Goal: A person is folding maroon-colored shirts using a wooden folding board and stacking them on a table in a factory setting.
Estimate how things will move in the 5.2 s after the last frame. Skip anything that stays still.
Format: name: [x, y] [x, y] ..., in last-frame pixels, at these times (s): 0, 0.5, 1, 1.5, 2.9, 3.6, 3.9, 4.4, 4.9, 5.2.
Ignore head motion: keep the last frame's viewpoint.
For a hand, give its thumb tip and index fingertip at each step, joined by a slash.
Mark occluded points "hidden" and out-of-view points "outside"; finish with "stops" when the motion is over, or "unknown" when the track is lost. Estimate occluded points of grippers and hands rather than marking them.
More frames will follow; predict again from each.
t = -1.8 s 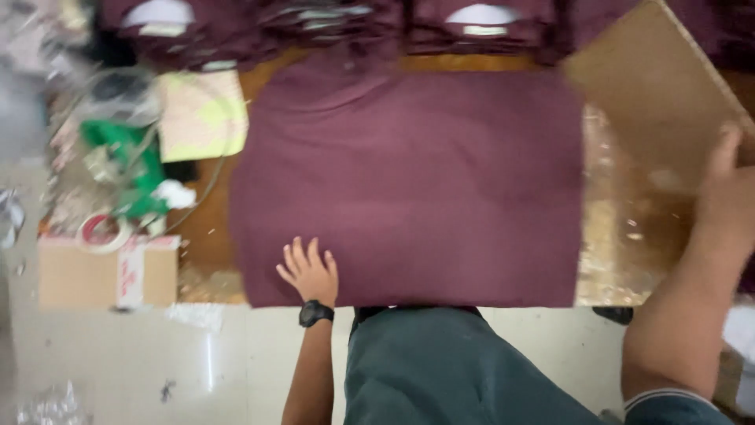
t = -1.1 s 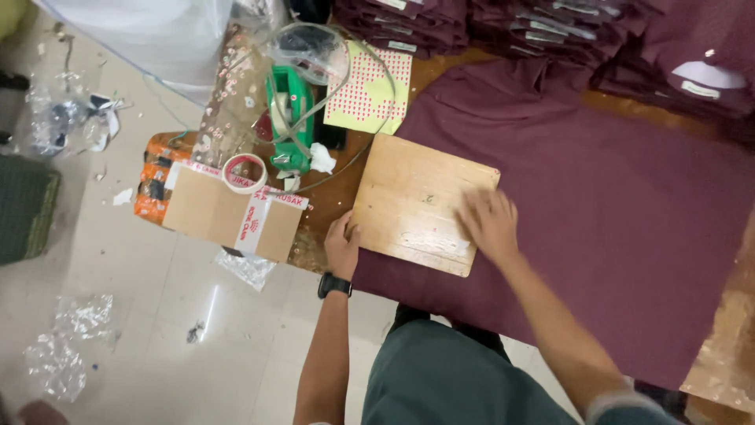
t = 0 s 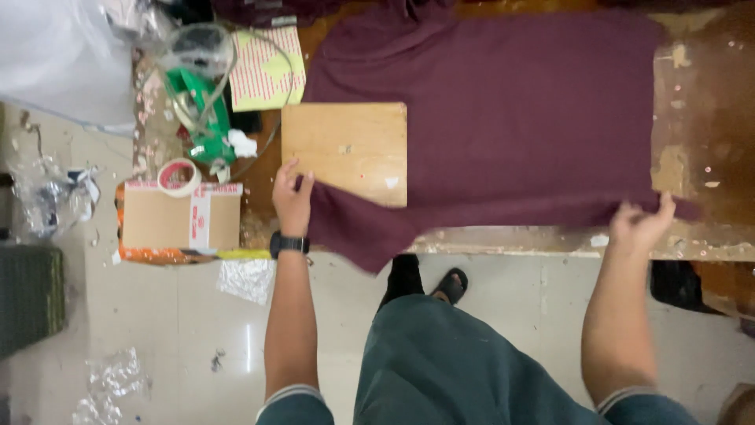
maroon shirt: [484, 130] [478, 106] [484, 88] [475, 114] [468, 163] [455, 169] [440, 170] [410, 170] [347, 167] [335, 163]
left hand: [309, 176]/[297, 162] [402, 176]/[404, 153] [346, 31]/[332, 17] [322, 122]/[315, 136] [605, 209]/[617, 187] [628, 229]/[639, 202] [544, 213]/[537, 219] [541, 225]/[503, 201] [335, 192]/[341, 205] [305, 204]/[311, 216]
right hand: [664, 193]/[659, 191] [514, 182]/[521, 163] [581, 27]/[582, 3] [624, 131]/[622, 118] [652, 129]/[654, 108] [638, 135]/[638, 128] [576, 115]/[565, 97] [548, 171]/[537, 166] [319, 152]/[325, 146] [308, 121]/[305, 100]

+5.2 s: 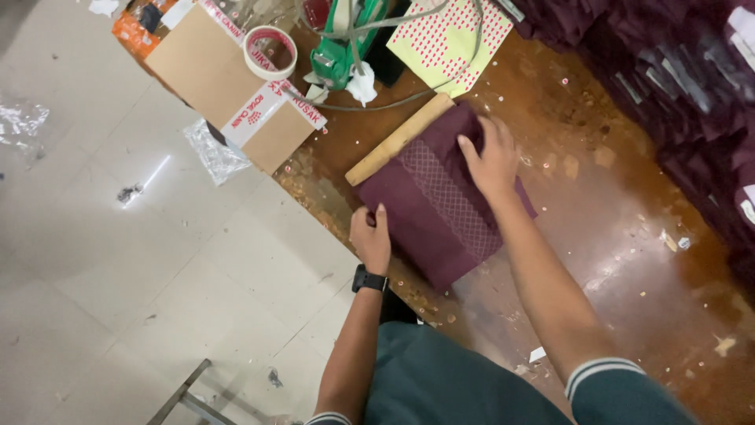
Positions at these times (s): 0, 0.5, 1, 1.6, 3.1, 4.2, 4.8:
wooden folding board: [399, 139] [491, 262] [474, 302] [656, 284] stops
maroon shirt: [442, 201] [478, 236] [465, 268] [474, 257] [616, 358] outside outside
left hand: [380, 205]/[372, 218] [392, 291]/[392, 288] [417, 300]/[409, 293] [418, 291]/[405, 282] [521, 348]/[522, 317] outside outside/[727, 422]
right hand: [456, 140]/[473, 119] [547, 216]/[557, 194] [527, 262]/[530, 250] [502, 306]/[494, 306] [585, 360]/[582, 340] outside outside

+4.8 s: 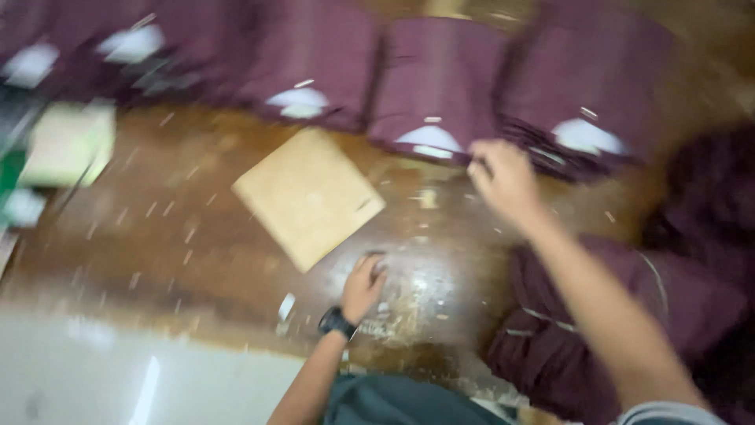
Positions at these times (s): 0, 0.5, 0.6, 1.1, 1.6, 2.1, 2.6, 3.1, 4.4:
maroon shirt: hidden outside outside outside outside outside outside [319, 384] [234, 211]
left hand: [385, 271]/[385, 257] outside outside outside outside outside outside [62, 423]/[77, 415] [137, 199]/[129, 184]
right hand: [475, 170]/[472, 158] outside outside outside outside outside [277, 422]/[277, 416] [428, 325]/[421, 319] [354, 168]/[371, 147]

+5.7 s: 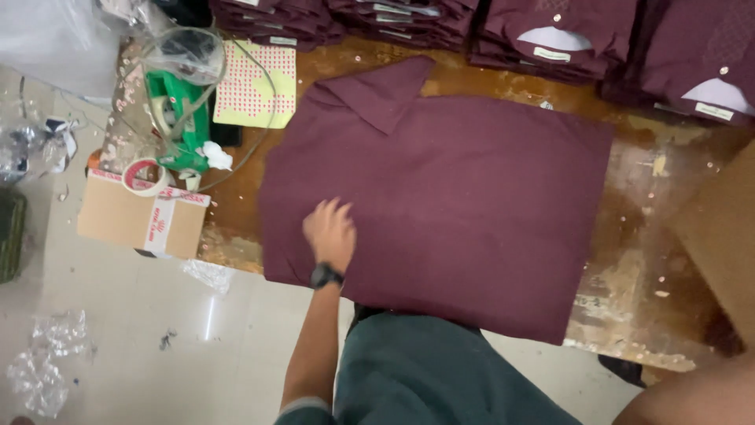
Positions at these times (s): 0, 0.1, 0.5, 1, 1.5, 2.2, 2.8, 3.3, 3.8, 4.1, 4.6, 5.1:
wooden folding board: [671, 193] [692, 205] [339, 205] [319, 197] [266, 185] stops
maroon shirt: [436, 207] [426, 209] [422, 211] [422, 211] [429, 211] [447, 200] [444, 189] [438, 191] [432, 220] [427, 223] [432, 227] [413, 213]
left hand: [349, 222]/[349, 203] [304, 245]/[297, 228] [254, 235]/[250, 217] [261, 232]/[240, 209] [291, 306]/[288, 289] [304, 193]/[296, 176] [362, 209]/[364, 196] [337, 67]/[339, 72] [288, 199]/[278, 183] [359, 200]/[360, 176] [402, 228]/[392, 205] [566, 319]/[579, 288]

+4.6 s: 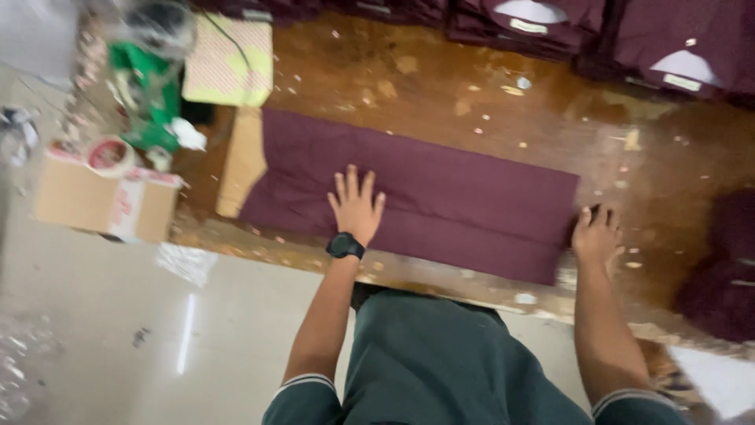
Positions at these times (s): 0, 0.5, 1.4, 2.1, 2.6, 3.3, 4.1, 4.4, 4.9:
wooden folding board: [242, 163] [242, 163] [242, 163] [242, 163] [247, 149] [396, 218] [519, 161] [510, 157] [510, 157]
maroon shirt: [413, 198] [396, 190] [351, 185] [294, 182] [265, 169] [325, 197] [327, 182] [320, 184] [308, 116]
left hand: [382, 197]/[371, 174] [546, 286]/[557, 255] [471, 271]/[438, 243] [239, 218]/[250, 230] [207, 231]/[193, 240] [342, 273]/[340, 261] [338, 243]/[335, 249] [325, 246]/[317, 244] [259, 137]/[271, 105]
right hand: [585, 210]/[602, 207] [564, 187]/[575, 176] [476, 211]/[467, 210] [231, 143]/[223, 129] [275, 112]/[273, 101] [400, 229]/[399, 227] [502, 202]/[515, 182] [370, 150]/[373, 132] [340, 104]/[344, 99]

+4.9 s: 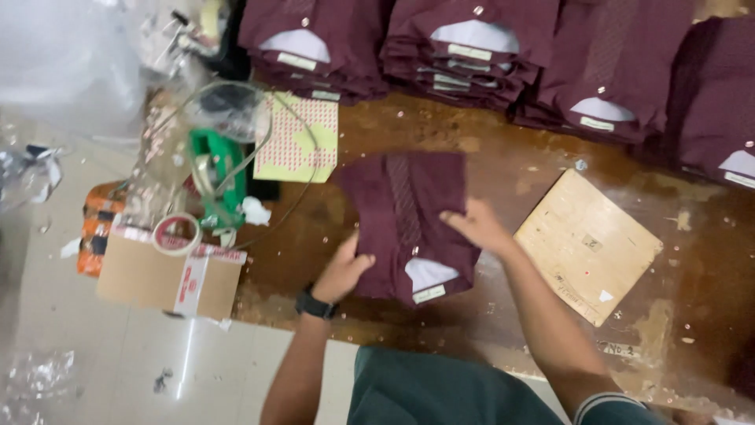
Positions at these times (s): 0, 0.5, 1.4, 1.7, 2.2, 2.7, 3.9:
maroon shirt: [407, 224] outside hidden hidden hidden hidden hidden
left hand: [373, 258]/[381, 223] outside outside outside outside outside outside
right hand: [443, 217]/[442, 208] outside [409, 406]/[395, 396] outside outside outside outside

